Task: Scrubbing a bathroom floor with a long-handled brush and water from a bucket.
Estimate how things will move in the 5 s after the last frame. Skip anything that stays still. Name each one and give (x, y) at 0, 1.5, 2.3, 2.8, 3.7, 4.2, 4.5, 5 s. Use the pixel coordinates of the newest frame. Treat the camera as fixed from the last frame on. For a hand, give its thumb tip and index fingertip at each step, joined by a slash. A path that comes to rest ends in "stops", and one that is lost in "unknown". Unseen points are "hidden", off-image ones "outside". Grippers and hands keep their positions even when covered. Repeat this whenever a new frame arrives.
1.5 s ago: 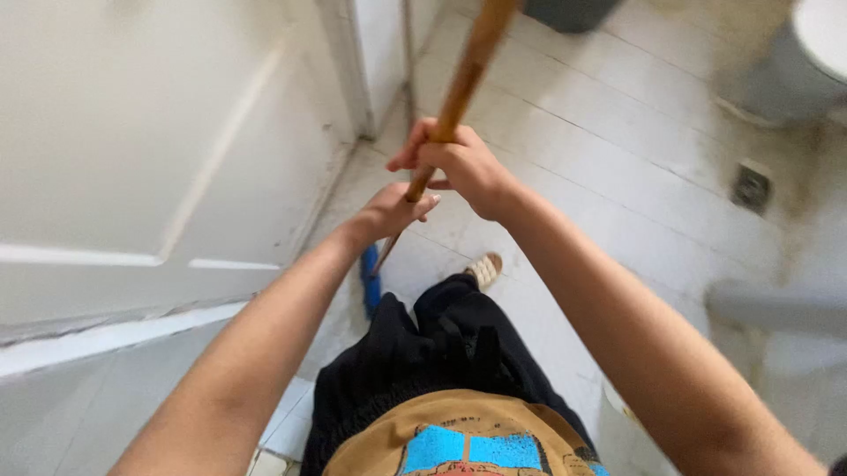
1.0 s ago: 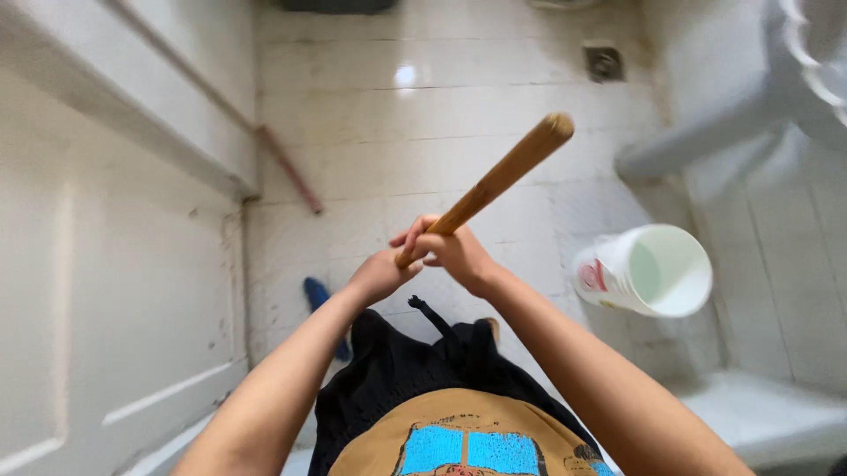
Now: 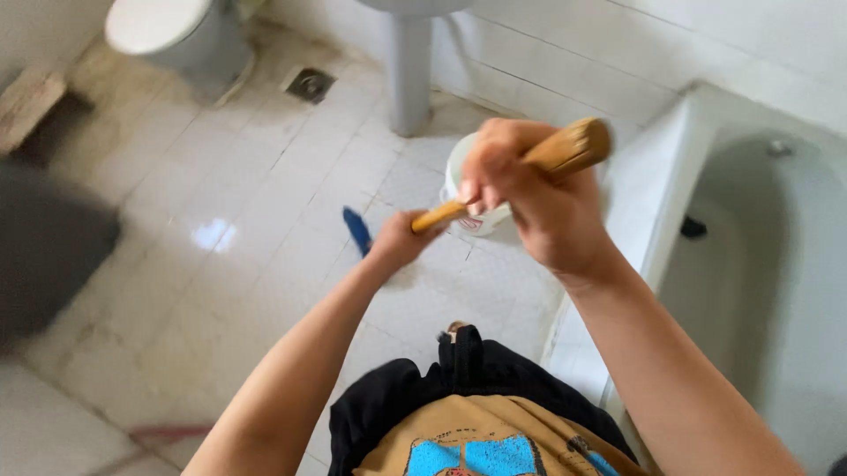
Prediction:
long wooden-handled brush with blue head: (430, 219) (365, 348) (424, 375) (446, 362) (457, 273) (447, 301) (445, 277) (448, 259)
left hand: (444, 232)/(436, 227) (461, 232)/(431, 240) (475, 305)/(457, 295) (475, 335)/(467, 321) (458, 289)/(461, 282) (405, 288)/(433, 294) (420, 262)/(431, 272) (445, 267)/(456, 263)
right hand: (500, 148)/(502, 198) outside outside outside (382, 326)/(369, 338) (337, 387)/(324, 411) (326, 382)/(331, 395) (370, 327)/(362, 342)

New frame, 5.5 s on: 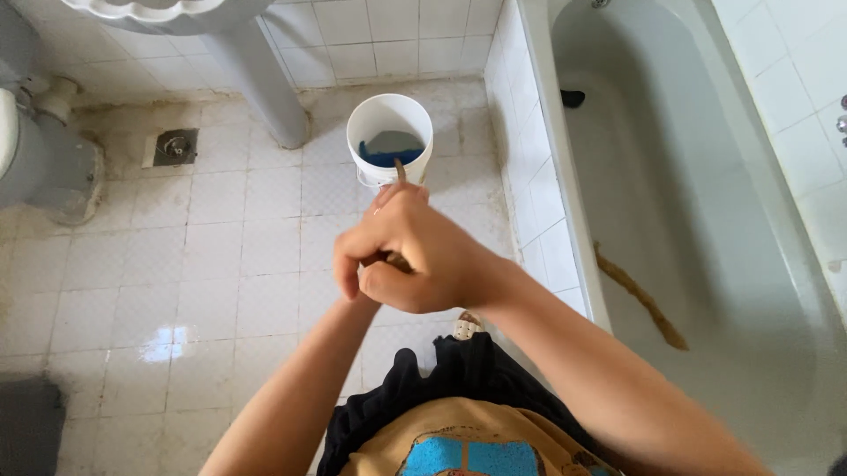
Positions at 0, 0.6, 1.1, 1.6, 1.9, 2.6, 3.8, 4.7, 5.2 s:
long wooden-handled brush with blue head: (401, 176) (406, 199) (416, 245) (429, 333) (460, 426) outside outside outside outside
left hand: (411, 214)/(420, 198) (417, 217)/(422, 206) (433, 255)/(432, 247) (444, 355)/(432, 336) (465, 399)/(461, 397) outside outside (288, 467)/(283, 459) outside
right hand: (382, 277)/(368, 292) (400, 272)/(385, 280) (420, 360)/(420, 369) outside outside outside outside outside outside

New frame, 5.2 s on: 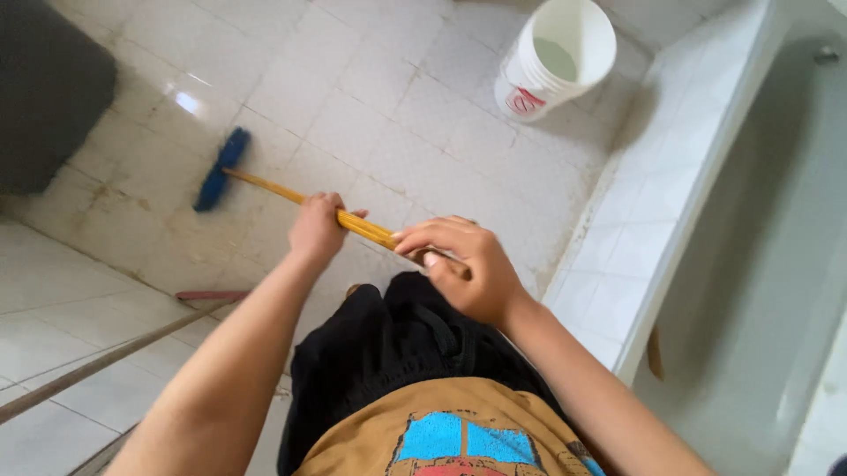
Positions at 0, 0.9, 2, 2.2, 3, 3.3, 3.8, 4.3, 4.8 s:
long wooden-handled brush with blue head: (341, 218) (436, 99) outside outside outside outside outside outside outside
left hand: (366, 214)/(342, 214) (426, 129)/(419, 132) outside/(191, 8) outside outside outside outside outside outside
right hand: (434, 266)/(412, 262) outside/(604, 14) outside outside outside outside outside outside outside

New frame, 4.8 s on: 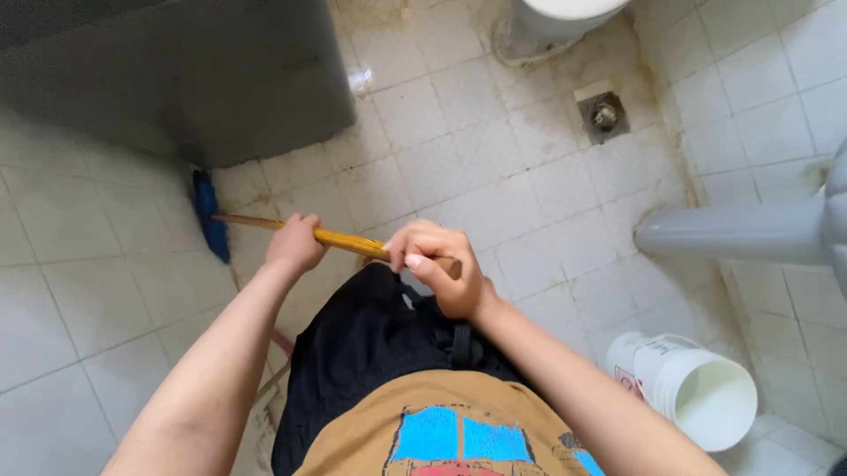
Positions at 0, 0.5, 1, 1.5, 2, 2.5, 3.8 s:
long wooden-handled brush with blue head: (324, 237) (478, 211) (678, 119) (587, 71) outside outside outside
left hand: (332, 240)/(320, 232) (468, 232)/(463, 220) (593, 137)/(605, 136) (516, 106)/(519, 92) (556, 49)/(555, 44) outside outside
right hand: (416, 263)/(414, 276) (716, 210)/(676, 259) outside (716, 96)/(698, 110) outside outside outside

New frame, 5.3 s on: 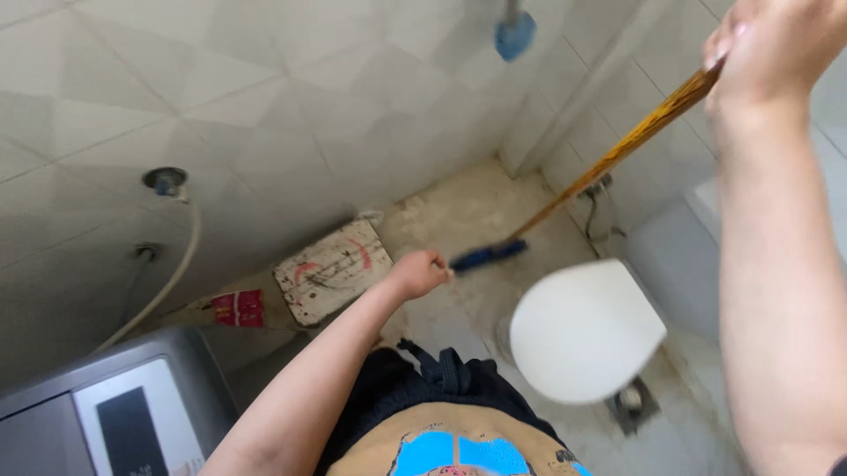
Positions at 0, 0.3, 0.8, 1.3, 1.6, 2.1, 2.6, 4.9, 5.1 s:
long wooden-handled brush with blue head: (602, 167) (518, 110) (449, 76) (450, 79) (418, 216) stops
left hand: (446, 278)/(440, 270) (386, 269)/(379, 268) (356, 301)/(352, 312) (377, 292)/(377, 305) (377, 300)/(378, 309) (370, 293)/(372, 298) (376, 307)/(372, 315) (340, 276)/(342, 282) (347, 305)/(351, 307)
right hand: outside/(749, 31) outside (425, 0)/outside (451, 116)/(439, 137) (425, 164)/(417, 185) (401, 229)/(399, 245) (394, 264)/(396, 269) unknown

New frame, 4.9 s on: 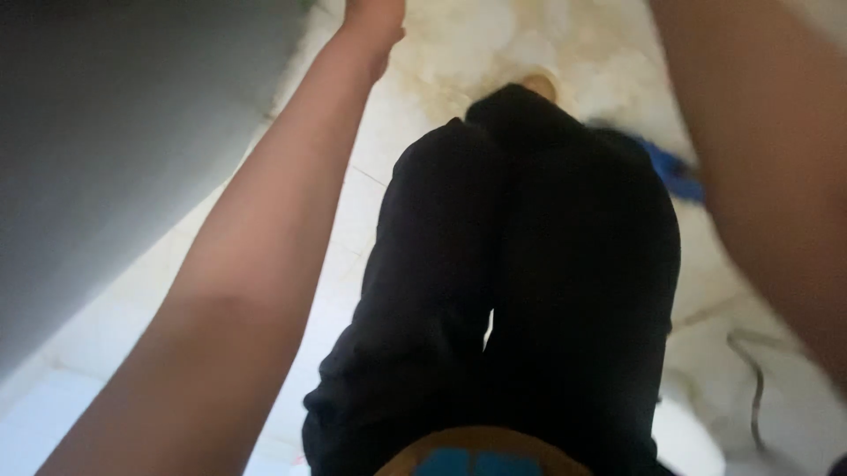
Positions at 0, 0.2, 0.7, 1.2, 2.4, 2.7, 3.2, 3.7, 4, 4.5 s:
left hand: outside (358, 58)/(361, 64) (301, 193)/(292, 185) (486, 208)/(464, 167) unknown

